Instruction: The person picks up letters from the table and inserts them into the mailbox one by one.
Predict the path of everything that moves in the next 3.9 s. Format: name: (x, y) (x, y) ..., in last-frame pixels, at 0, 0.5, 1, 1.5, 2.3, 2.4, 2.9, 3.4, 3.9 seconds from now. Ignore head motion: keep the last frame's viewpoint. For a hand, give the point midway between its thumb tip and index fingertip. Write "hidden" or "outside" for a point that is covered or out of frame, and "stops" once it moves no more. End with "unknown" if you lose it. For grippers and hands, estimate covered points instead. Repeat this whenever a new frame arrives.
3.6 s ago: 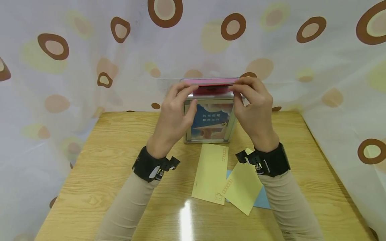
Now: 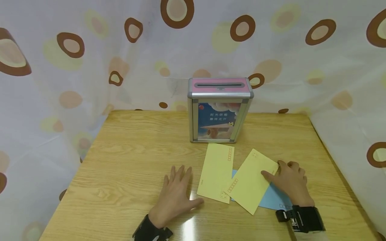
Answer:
yellow envelope: (252, 181) (251, 189) (250, 187) (243, 183) (237, 180) (237, 179) (233, 169) (230, 151) hidden
right hand: (272, 164) (271, 168) (272, 160) (267, 158) (261, 155) (261, 154) (250, 156) (237, 159) unknown

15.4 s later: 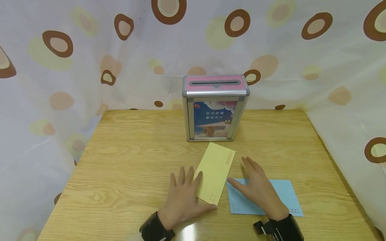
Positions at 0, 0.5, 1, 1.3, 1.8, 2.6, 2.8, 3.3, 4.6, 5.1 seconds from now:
yellow envelope: (212, 173) (212, 173) (212, 174) (213, 173) (216, 174) (217, 174) (217, 176) (216, 176) (223, 158) (222, 132)
left hand: (212, 185) (211, 191) (211, 193) (211, 196) (209, 199) (208, 189) (205, 183) (203, 181) (210, 174) (207, 140)
right hand: (238, 165) (234, 154) (232, 155) (233, 156) (238, 157) (238, 158) (238, 158) (240, 157) (229, 168) (233, 141)

